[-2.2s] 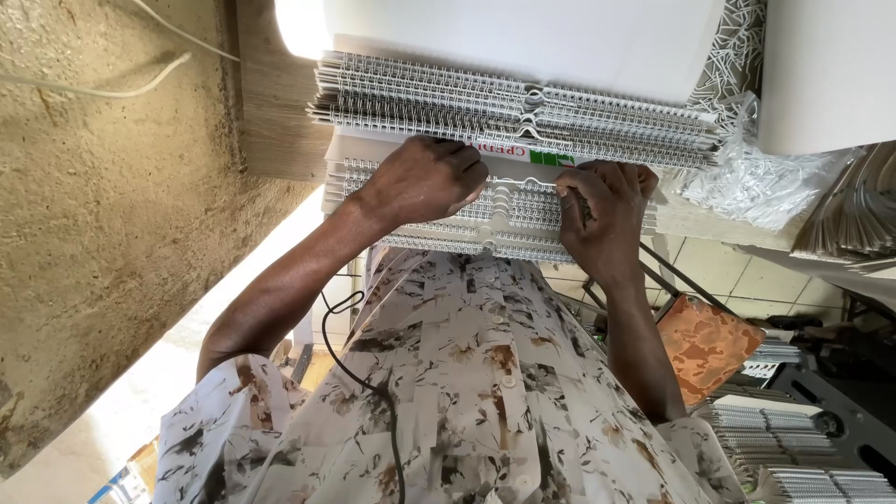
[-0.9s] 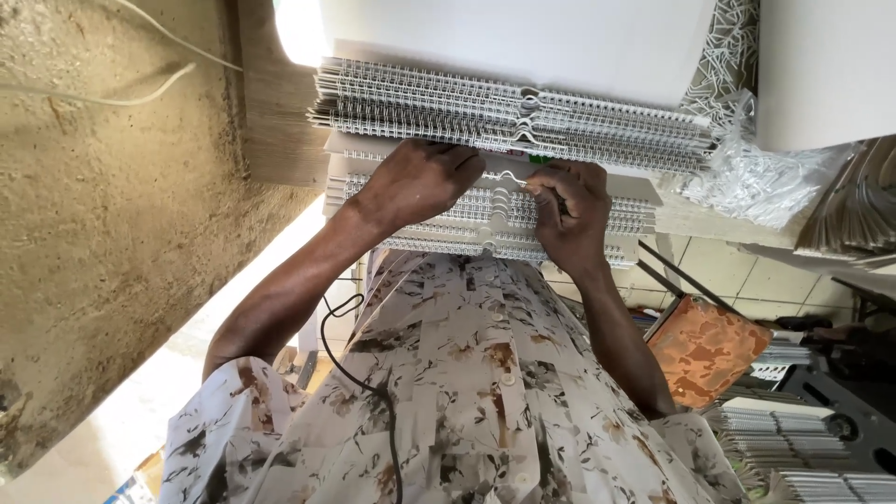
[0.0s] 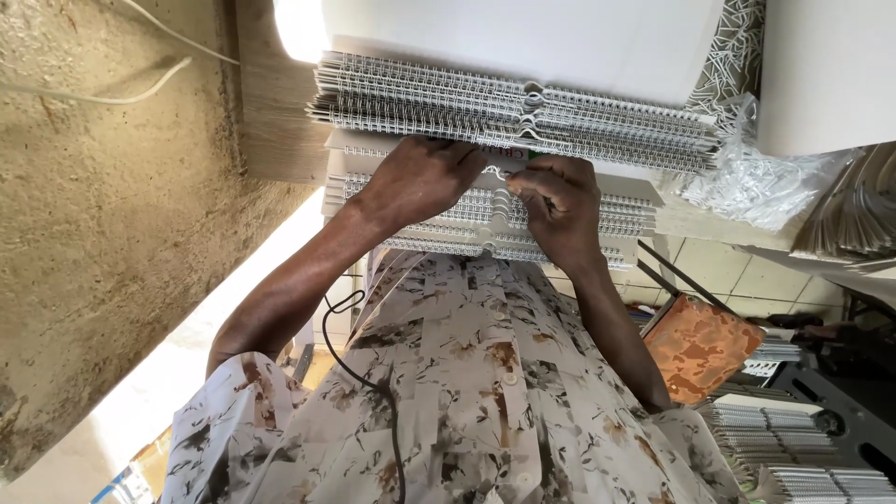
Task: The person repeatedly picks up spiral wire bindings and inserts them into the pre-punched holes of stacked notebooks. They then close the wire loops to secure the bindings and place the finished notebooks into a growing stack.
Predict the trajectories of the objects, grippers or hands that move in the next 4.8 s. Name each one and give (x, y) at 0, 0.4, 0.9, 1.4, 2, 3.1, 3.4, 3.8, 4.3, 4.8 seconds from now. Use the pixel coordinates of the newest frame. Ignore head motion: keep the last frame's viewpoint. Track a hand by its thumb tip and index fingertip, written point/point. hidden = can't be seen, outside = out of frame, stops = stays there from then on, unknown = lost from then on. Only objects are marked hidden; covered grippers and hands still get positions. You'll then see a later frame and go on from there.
stack of wire-bound calendars: (521, 66) (522, 69) (517, 66) (516, 67) (532, 28) (537, 41) (526, 61) (522, 55) (523, 67) (521, 70)
white wire hanger: (494, 171) (511, 185) (526, 181) (529, 180) hidden hidden hidden hidden hidden hidden
white wire hanger: hidden hidden hidden hidden hidden hidden (538, 202) (538, 177) (528, 182) (530, 184)
left hand: (466, 161)/(468, 174) (497, 171)/(509, 176) (502, 165)/(505, 175) (504, 168)/(499, 184) (495, 122)/(529, 139) (535, 130)/(538, 140) (482, 202)/(492, 187) (469, 190)/(465, 189) (463, 178)/(459, 188) (465, 179)/(458, 192)
right hand: (521, 181)/(510, 183) (523, 179)/(521, 172) (528, 177)/(530, 183) (523, 182)/(532, 169) (789, 117)/(785, 112) (781, 123)/(775, 130) (563, 196)/(556, 199) (556, 176)/(553, 181) (549, 185)/(549, 188) (553, 187)/(549, 193)

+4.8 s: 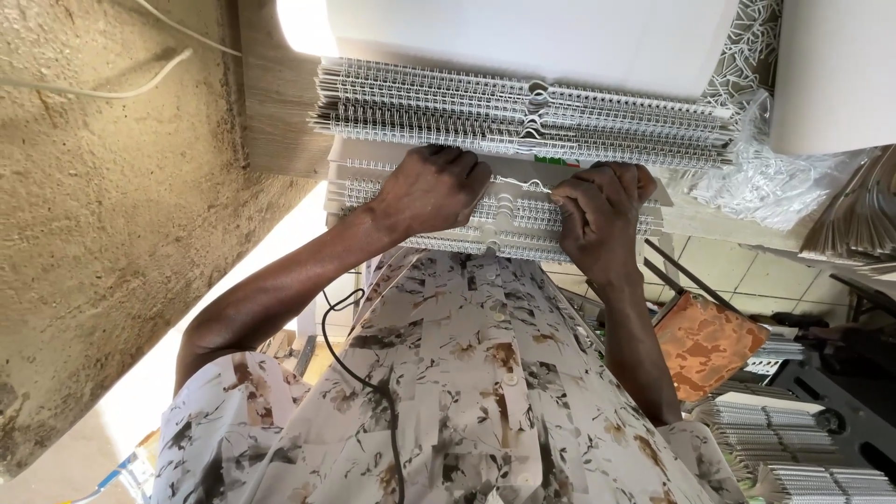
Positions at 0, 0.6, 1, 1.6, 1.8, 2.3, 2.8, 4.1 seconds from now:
stack of wire-bound calendars: (528, 66) (530, 63) (534, 57) (529, 52) (530, 54) (529, 58) (532, 33) (529, 59)
white wire hanger: (535, 183) (499, 173) (530, 182) (534, 177) (535, 176) (540, 177) hidden hidden
left hand: (469, 177)/(461, 190) (465, 161)/(464, 174) (512, 175)/(516, 182) (502, 166)/(508, 177) (504, 166)/(510, 177) (513, 161)/(518, 169) (525, 145)/(529, 151) (468, 204)/(478, 192)
right hand: (558, 187)/(554, 193) (522, 176)/(513, 183) (530, 179)/(537, 175) (529, 168)/(534, 176) (530, 170)/(537, 176) (531, 169)/(547, 169) (608, 146)/(607, 152) (562, 186)/(556, 188)

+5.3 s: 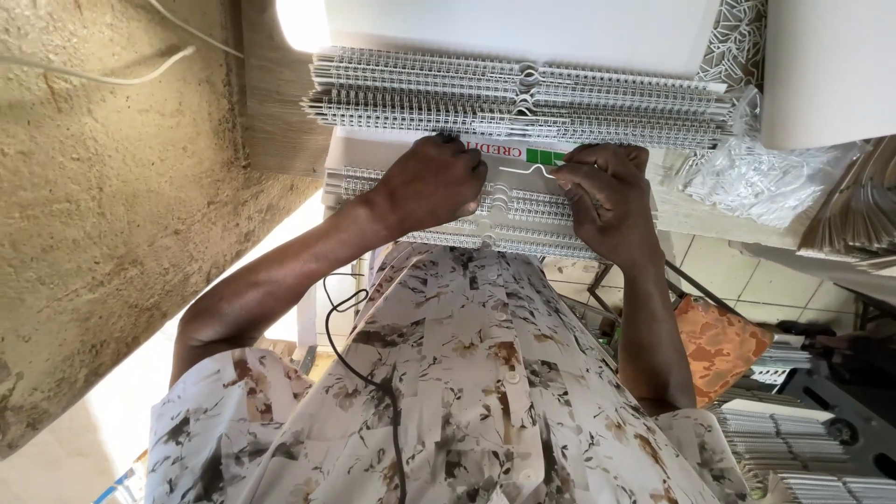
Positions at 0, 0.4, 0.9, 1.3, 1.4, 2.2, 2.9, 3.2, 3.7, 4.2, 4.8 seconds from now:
stack of wire-bound calendars: (518, 56) (515, 64) (516, 72) (523, 67) (520, 67) (519, 54) (522, 47) (521, 49) (517, 59) (519, 75) (518, 77)
white wire hanger: (538, 168) (529, 179) (516, 183) (501, 176) (498, 172) (523, 168) (527, 165) (529, 164) (500, 177) (502, 181) (528, 188)
wire-bound calendar: (493, 161) (493, 165) (496, 170) (501, 163) (498, 159) (505, 150) (500, 141) (502, 140) (496, 160) (495, 170) (497, 172)
left hand: (465, 189)/(465, 183) (463, 169)/(461, 181) (461, 170)/(460, 185) (464, 163)/(463, 177) (467, 161)/(466, 174) (500, 175)/(507, 182) (496, 155)/(512, 165) (491, 150)/(501, 164) (475, 168)/(478, 171) (469, 169)/(466, 185) (470, 170)/(466, 185)
right hand: (565, 175)/(551, 175) (559, 186)/(544, 188) (544, 189)/(531, 193) (529, 183)/(518, 184) (523, 176)/(510, 176) (541, 168)/(528, 178) (536, 160)/(524, 163) (538, 158)/(529, 153) (519, 177)/(511, 185) (510, 196)/(509, 187) (560, 190)/(560, 197)

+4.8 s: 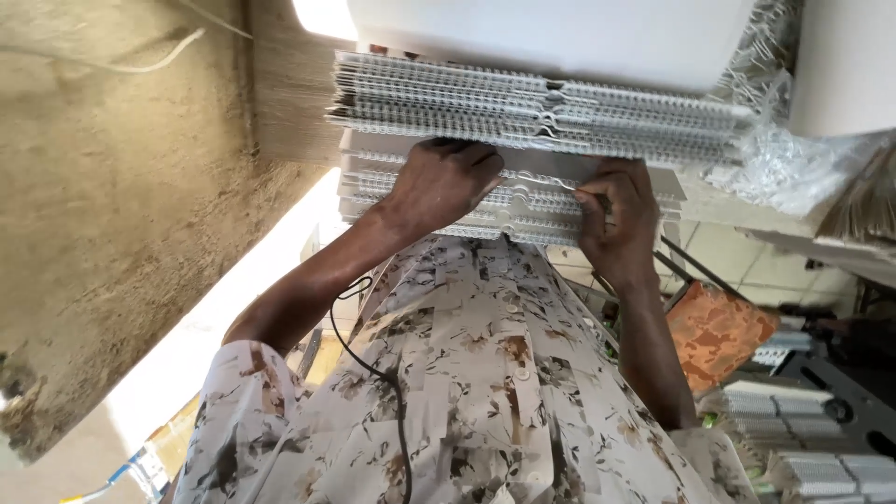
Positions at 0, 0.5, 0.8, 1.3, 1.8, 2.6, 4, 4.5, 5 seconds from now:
stack of wire-bound calendars: (543, 63) (542, 64) (544, 58) (544, 59) (555, 46) (548, 43) (567, 21) (554, 38) (553, 38)
white wire hanger: (550, 181) (538, 178) (528, 169) (516, 166) (539, 179) (551, 159) hidden hidden hidden
wire-bound calendar: (515, 162) (515, 162) (513, 155) (512, 155) (526, 151) (527, 137) hidden hidden hidden
left hand: (491, 162)/(485, 176) (491, 162)/(486, 175) (481, 156)/(487, 164) (475, 155)/(482, 163) (535, 172)/(528, 179) (530, 141)/(533, 147) (549, 110)/(564, 123) (503, 196)/(526, 177) (484, 175)/(494, 166)
right hand: (583, 183)/(584, 189) (562, 178)/(558, 188) (558, 171)/(550, 183) (544, 171)/(538, 177) (544, 163)/(545, 164) (550, 156)/(552, 156) (793, 96)/(786, 99) (592, 187)/(573, 177) (595, 171)/(588, 167)

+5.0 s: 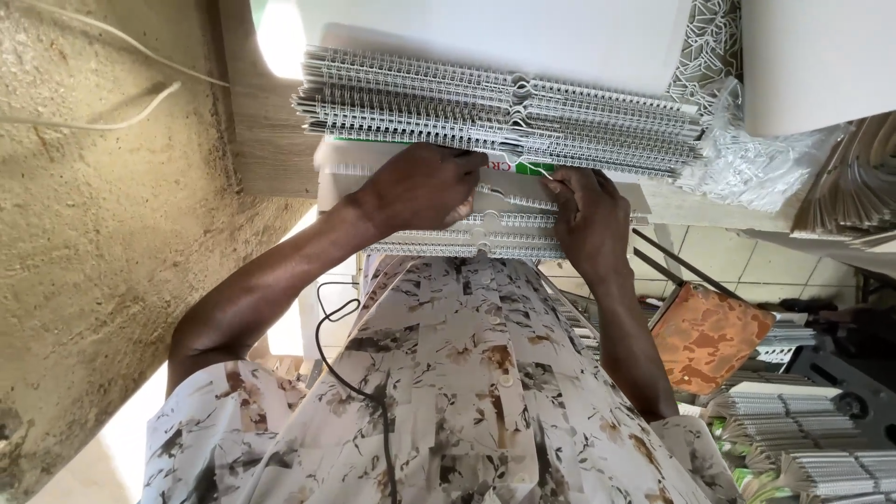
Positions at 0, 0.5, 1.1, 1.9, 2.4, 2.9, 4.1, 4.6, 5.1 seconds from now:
stack of wire-bound calendars: (507, 63) (506, 70) (502, 79) (503, 80) (503, 79) (505, 84) (504, 76) stops
white wire hanger: (539, 172) (524, 195) (520, 203) (517, 201) (523, 197) (487, 192) (511, 193) (508, 195) (512, 201)
left hand: (455, 194)/(465, 185) (454, 181)/(465, 183) (473, 192)/(461, 198) (464, 188)/(460, 195) (456, 181)/(462, 190) (463, 182)/(477, 187) (483, 182)/(494, 190) (479, 182)/(489, 198) (488, 191)/(496, 204)
right hand: (561, 183)/(555, 180) (541, 189)/(539, 196) (542, 203)/(542, 202) (534, 206)/(533, 207) (540, 207)/(539, 207) (500, 199)/(498, 202) (507, 189)/(515, 187) stops

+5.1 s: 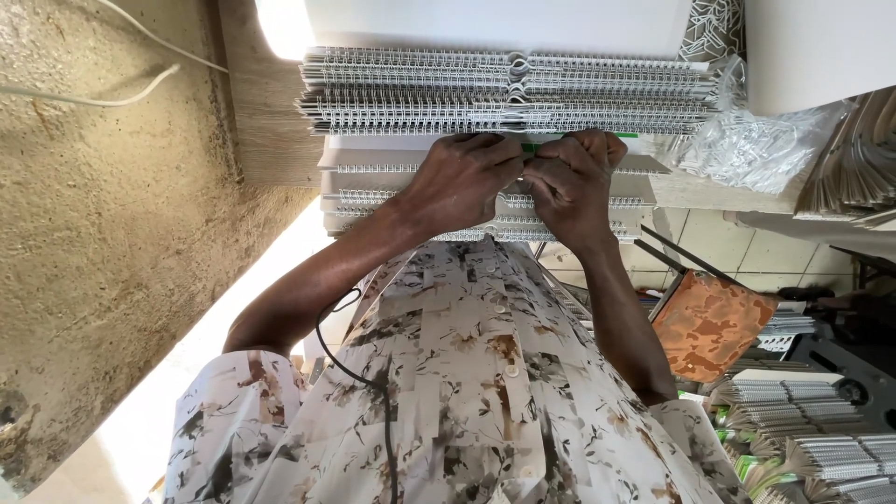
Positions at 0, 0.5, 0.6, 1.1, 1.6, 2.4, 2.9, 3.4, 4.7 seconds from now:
stack of wire-bound calendars: (507, 50) (503, 52) (505, 50) (505, 47) (518, 15) (519, 29) (509, 51) (507, 66) (511, 59)
white wire hanger: hidden hidden hidden hidden hidden hidden (541, 178) (535, 184) (505, 179)
left hand: (496, 170)/(505, 182) (493, 155)/(505, 162) (494, 156)/(504, 166) (508, 149)/(504, 168) (480, 127)/(527, 130) (519, 150)/(525, 116) (472, 183)/(479, 180) (473, 165)/(474, 180) (474, 162)/(475, 178)
right hand: (518, 162)/(519, 168) (516, 161)/(521, 161) (523, 158)/(522, 160) (523, 168)/(530, 168) (794, 58)/(777, 53) (714, 188)/(724, 185) (562, 175)/(556, 177) (555, 190)/(551, 189) (524, 185)/(519, 189)

